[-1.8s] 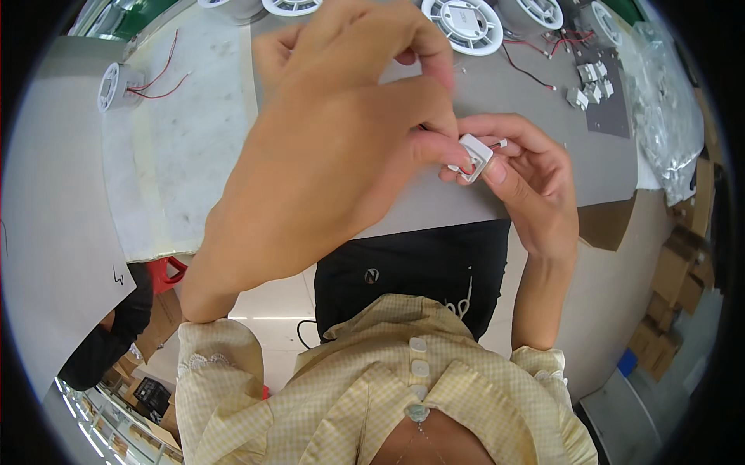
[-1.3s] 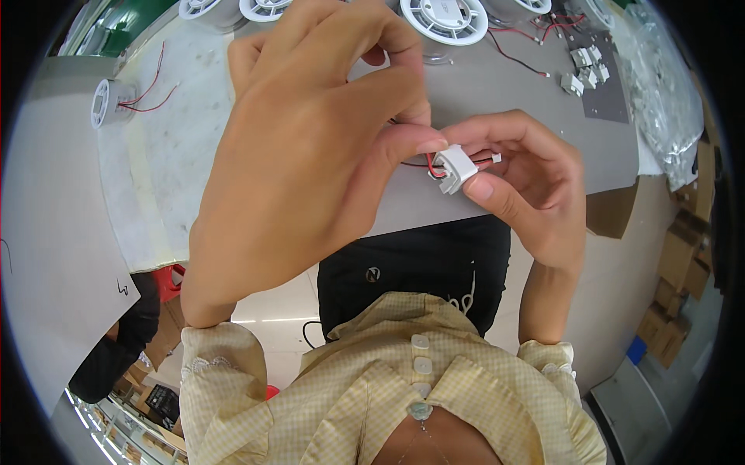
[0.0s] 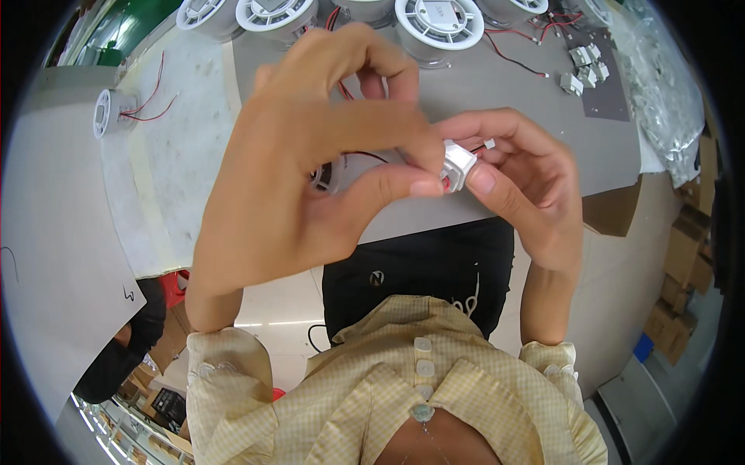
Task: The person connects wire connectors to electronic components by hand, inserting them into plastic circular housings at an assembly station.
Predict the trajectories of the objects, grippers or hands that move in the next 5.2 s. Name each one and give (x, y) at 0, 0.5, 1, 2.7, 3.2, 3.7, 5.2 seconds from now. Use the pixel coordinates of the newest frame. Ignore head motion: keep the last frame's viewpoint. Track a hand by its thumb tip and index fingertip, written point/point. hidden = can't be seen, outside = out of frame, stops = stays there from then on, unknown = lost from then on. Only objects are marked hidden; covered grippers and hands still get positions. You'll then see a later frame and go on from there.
white round housing with wires: (324, 177) (324, 177) (324, 177) (324, 177) (332, 185) (356, 180) outside
small white square connector: (455, 165) (455, 178) (446, 172) (427, 163) (401, 174) (416, 187) outside
left hand: (409, 205)/(403, 159) (414, 198)/(403, 157) (393, 181)/(369, 155) (377, 180)/(389, 166) (329, 222)/(331, 136) (368, 215)/(360, 123) outside
right hand: (468, 172)/(440, 125) (482, 169)/(426, 141) (462, 179)/(428, 137) (442, 186)/(429, 151) (418, 193)/(406, 157) (426, 196)/(421, 158) (663, 72)/(665, 56)

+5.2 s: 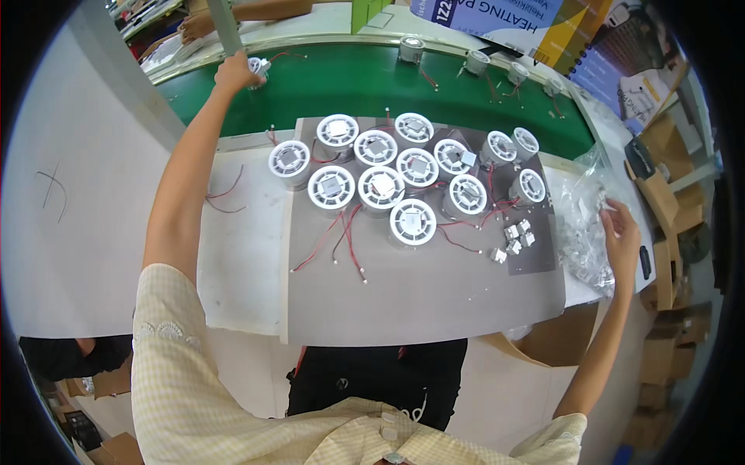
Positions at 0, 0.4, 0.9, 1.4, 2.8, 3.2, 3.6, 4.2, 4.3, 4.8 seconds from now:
small white square connector: (264, 66) (253, 66) (240, 67) hidden hidden hidden hidden hidden hidden hidden
white round housing with wires: (411, 50) (411, 50) (392, 40) hidden (333, 280) (337, 278) hidden hidden hidden hidden
small white square connector: hidden hidden hidden hidden (463, 298) (509, 269) stops
handful of small white connectors: hidden hidden hidden hidden hidden hidden hidden hidden (594, 193) (567, 217)
left hand: (261, 83)/(244, 62) (284, 57)/(279, 37) (382, 48)/(408, 33) (361, 44)/(354, 20) (412, 297)/(416, 293) (406, 294)/(412, 289) (402, 297)/(407, 293) (400, 295)/(406, 290) (402, 295)/(410, 289) (406, 291)/(418, 282)
right hand: (598, 216)/(604, 200) (596, 202)/(605, 188) (589, 230)/(589, 221) (606, 236)/(610, 216) (461, 311)/(452, 290) (592, 227)/(595, 212) (607, 187)/(620, 190) (588, 193)/(603, 183) (589, 194)/(602, 184) (560, 215)/(567, 198)

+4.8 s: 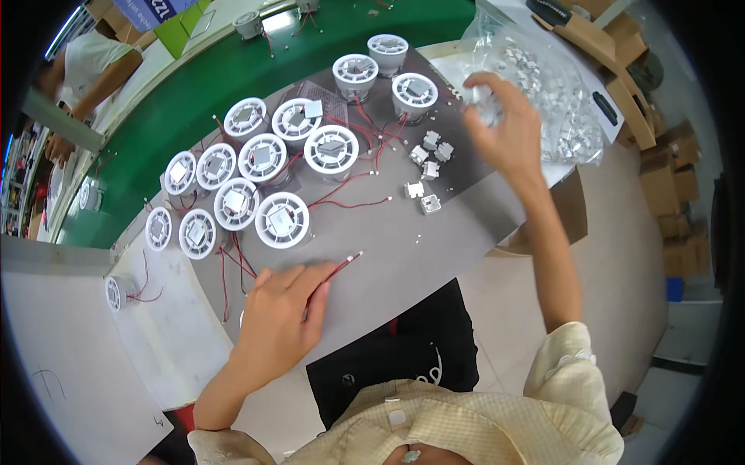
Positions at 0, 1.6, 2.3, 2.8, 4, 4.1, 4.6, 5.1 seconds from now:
white round housing with wires: hidden (268, 313) (268, 313) (268, 313) (268, 313) (288, 311) (313, 320) (337, 328)
handful of small white connectors: (482, 102) (441, 154) stops
small white square connector: hidden (407, 228) (410, 231) (413, 237) (386, 270) (383, 271) (385, 294) (386, 301)
left hand: (326, 289)/(334, 273) (359, 260)/(357, 257) (368, 265)/(364, 262) (366, 266)/(365, 268) (311, 332)/(300, 279) (308, 340)/(294, 286) (329, 340)/(311, 293) (347, 348)/(342, 301)
right hand: (473, 104)/(472, 81) (394, 245)/(392, 215) (395, 254)/(386, 215) (396, 262)/(384, 227) (391, 281)/(369, 258) (389, 284)/(364, 263) (391, 305)/(367, 290) (385, 311)/(370, 294)

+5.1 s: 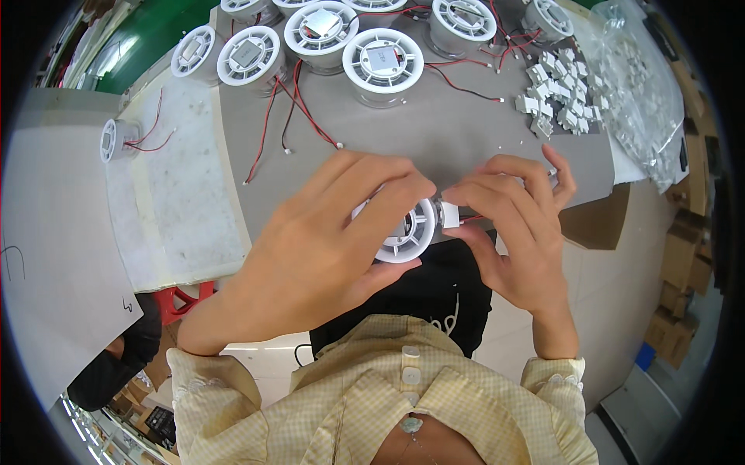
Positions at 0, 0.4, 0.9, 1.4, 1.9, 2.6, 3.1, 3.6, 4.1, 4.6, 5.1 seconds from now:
white round housing with wires: (398, 226) (397, 227) (389, 223) (122, 3) (127, 34) (127, 34) (127, 34) (127, 34) (127, 34) hidden hidden
small white square connector: (448, 214) (443, 224) (435, 221) outside (141, 16) (141, 16) (141, 16) (141, 16) hidden hidden hidden
white round housing with wires: hidden hidden hidden outside outside (256, 27) (314, 219) (306, 185) (299, 151) stops
small white square connector: hidden hidden hidden hidden hidden hidden (578, 152) (533, 155) (494, 170) (513, 158) (518, 142)
right hand: (454, 224)/(454, 195) (449, 230)/(449, 205) (446, 240)/(439, 214) (612, 93)/(640, 37) (619, 64)/(618, 54) (639, 77)/(635, 58) (590, 176)/(570, 116) (524, 160)/(532, 123) (494, 179)/(510, 136) (501, 176)/(511, 133) (517, 169)/(516, 105)

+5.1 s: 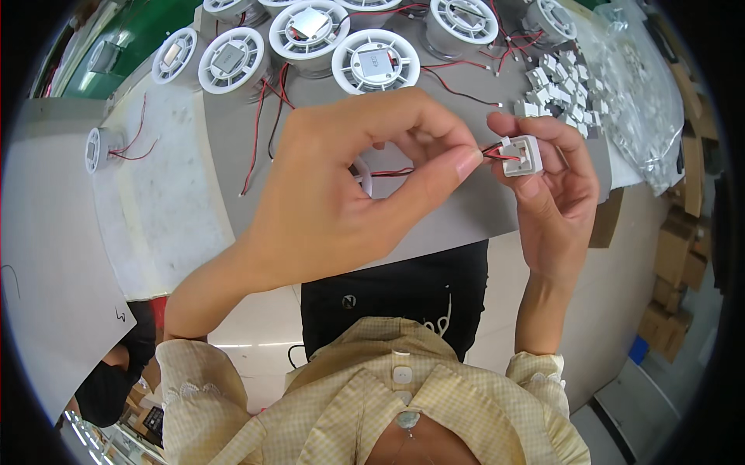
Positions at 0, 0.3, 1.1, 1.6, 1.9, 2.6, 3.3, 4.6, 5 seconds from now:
white round housing with wires: (359, 178) (359, 178) (359, 178) (345, 181) (337, 183) (366, 208) (369, 213) (114, 39) (114, 39)
small white square connector: (520, 156) (532, 170) (507, 174) (462, 165) (411, 172) (420, 190) (419, 203) hidden (129, 22)
left hand: (454, 164)/(458, 151) (455, 163)/(459, 155) (454, 177)/(460, 166) (424, 197)/(435, 156) (329, 234)/(338, 145) (356, 251)/(374, 158) (364, 254)/(375, 162) outside unknown
right hand: (519, 185)/(519, 115) (525, 192)/(549, 127) (494, 197)/(516, 144) (482, 185)/(468, 146) (443, 191)/(427, 160) (431, 223)/(427, 192) (423, 225)/(413, 195) (620, 74)/(619, 61) (634, 77)/(636, 70)

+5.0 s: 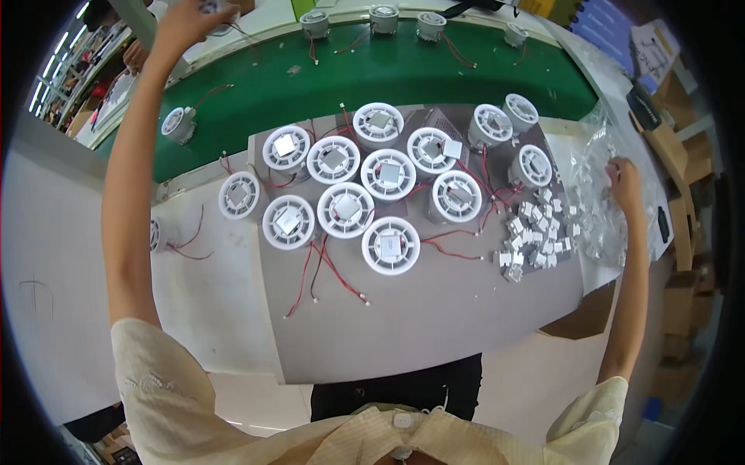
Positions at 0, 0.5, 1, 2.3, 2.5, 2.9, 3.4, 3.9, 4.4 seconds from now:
white round housing with wires: (213, 12) (297, 345) (302, 317) stops
small white square connector: hidden (563, 271) (474, 314) (474, 303) (477, 298) (457, 302) (450, 306) (452, 318) (448, 322)
left hand: (224, 12)/(203, 6) (332, 342)/(286, 325) (341, 334)/(369, 313) (414, 317)/(409, 309) (415, 310)/(409, 304) (417, 310)/(414, 301) (418, 318)/(415, 313) (417, 325)/(416, 322) (424, 333)/(422, 332)
right hand: (610, 170)/(612, 162) (551, 283)/(551, 250) (473, 324)/(466, 288) (477, 318)/(474, 284) (467, 317)/(470, 275) (450, 317)/(457, 274) (443, 318)/(451, 282) (452, 334)/(450, 295) (445, 341)/(446, 306)

